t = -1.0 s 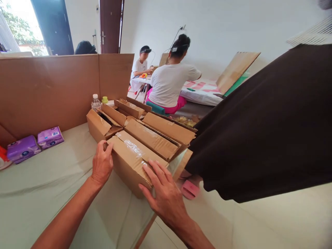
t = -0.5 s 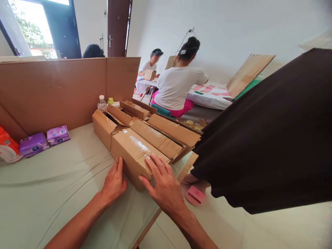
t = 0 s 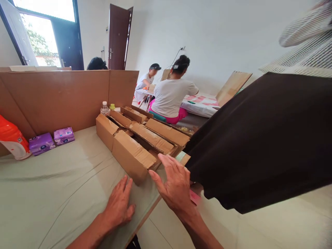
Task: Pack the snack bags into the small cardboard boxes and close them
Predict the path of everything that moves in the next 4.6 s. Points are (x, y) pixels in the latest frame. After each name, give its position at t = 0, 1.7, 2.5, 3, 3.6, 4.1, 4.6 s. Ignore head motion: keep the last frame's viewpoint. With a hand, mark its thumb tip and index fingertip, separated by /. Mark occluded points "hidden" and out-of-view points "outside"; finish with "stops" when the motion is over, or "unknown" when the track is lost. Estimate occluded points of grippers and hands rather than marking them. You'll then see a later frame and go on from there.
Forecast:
small cardboard box: (107, 130) (107, 130) (107, 130) (105, 128) (103, 128) (112, 121) (112, 121)
white and orange Squirrels snack bag: hidden (135, 114) (33, 170) stops
red snack bag with nut picture: hidden hidden hidden hidden hidden (74, 126) (59, 149)
left hand: (130, 208)/(131, 180) (116, 162)/(109, 142) unknown
right hand: (152, 169)/(157, 154) (138, 114)/(133, 120) (123, 125)/(122, 128) (119, 128)/(109, 127) (105, 127)/(106, 122) (81, 117)/(74, 118) (141, 115)/(138, 119)

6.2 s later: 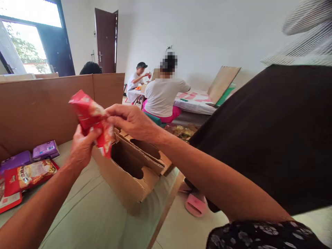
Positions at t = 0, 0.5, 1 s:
red snack bag: (94, 121) (50, 142) (17, 157)
right hand: (109, 114)/(104, 117) (110, 129)/(111, 126) (110, 129)/(112, 126)

